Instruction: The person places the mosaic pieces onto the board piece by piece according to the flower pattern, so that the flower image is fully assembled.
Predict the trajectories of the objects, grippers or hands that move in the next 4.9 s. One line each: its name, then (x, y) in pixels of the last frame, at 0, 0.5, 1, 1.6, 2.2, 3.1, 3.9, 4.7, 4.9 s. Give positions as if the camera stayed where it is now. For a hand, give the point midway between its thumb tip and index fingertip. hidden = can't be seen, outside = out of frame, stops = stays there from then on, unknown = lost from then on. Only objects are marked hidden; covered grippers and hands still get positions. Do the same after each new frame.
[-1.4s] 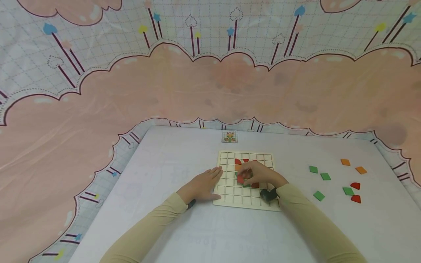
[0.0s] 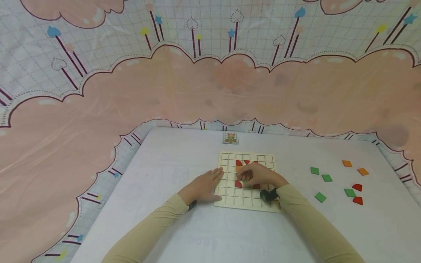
right hand: (235, 183) (246, 176) (274, 167) (303, 164) (311, 166) (309, 172) (309, 173) (310, 169) (306, 166)

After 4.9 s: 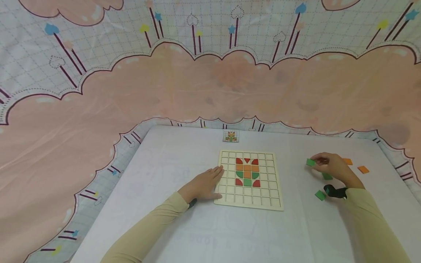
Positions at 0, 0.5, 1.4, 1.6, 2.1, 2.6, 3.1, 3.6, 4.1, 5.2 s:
green square tile: (310, 163) (285, 168) (266, 184) stops
right hand: (307, 164) (282, 169) (262, 185) (262, 185) (262, 184) (269, 178) (305, 168) (327, 170) (326, 173) (321, 176)

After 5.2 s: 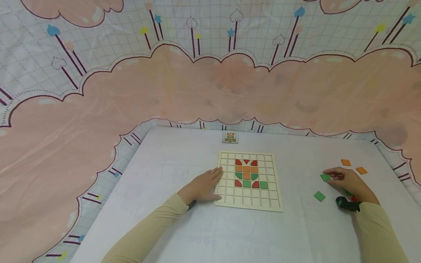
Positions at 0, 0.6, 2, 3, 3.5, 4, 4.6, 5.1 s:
green square tile: (325, 178) (324, 176) (278, 172) (232, 181) stops
right hand: (319, 178) (319, 178) (274, 173) (228, 182) (227, 183) (227, 183) (257, 176) (302, 179)

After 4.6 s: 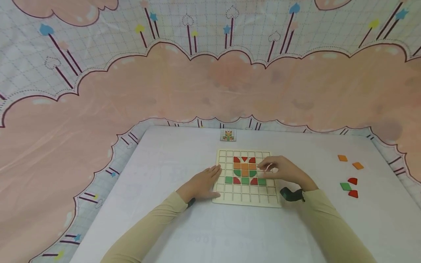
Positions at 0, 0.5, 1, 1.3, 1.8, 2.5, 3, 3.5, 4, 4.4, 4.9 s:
green square tile: (317, 192) (317, 192) (317, 192) (316, 192) (313, 190) (309, 185) (304, 183) (272, 179) (250, 184) (247, 188) (245, 189)
right hand: (255, 173) (300, 175) (311, 187) (309, 192) (307, 191) (306, 187) (301, 184) (269, 180) (247, 185) (243, 188) (242, 190)

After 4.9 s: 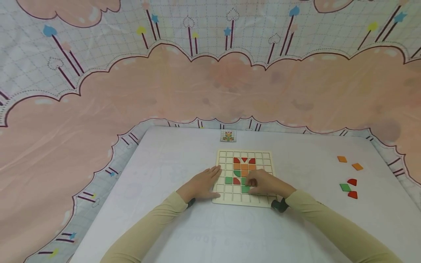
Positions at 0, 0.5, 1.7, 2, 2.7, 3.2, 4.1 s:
right hand: (242, 190) (251, 186) (340, 157) (348, 156) (352, 165) (352, 168) (353, 169)

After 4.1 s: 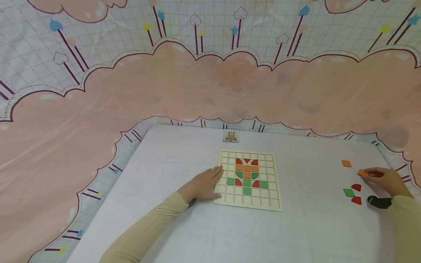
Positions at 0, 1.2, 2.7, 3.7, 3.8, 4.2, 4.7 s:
orange square tile: (362, 173) (320, 161) (257, 190) stops
right hand: (358, 174) (315, 163) (252, 192) (253, 193) (254, 192) (264, 184) (294, 167)

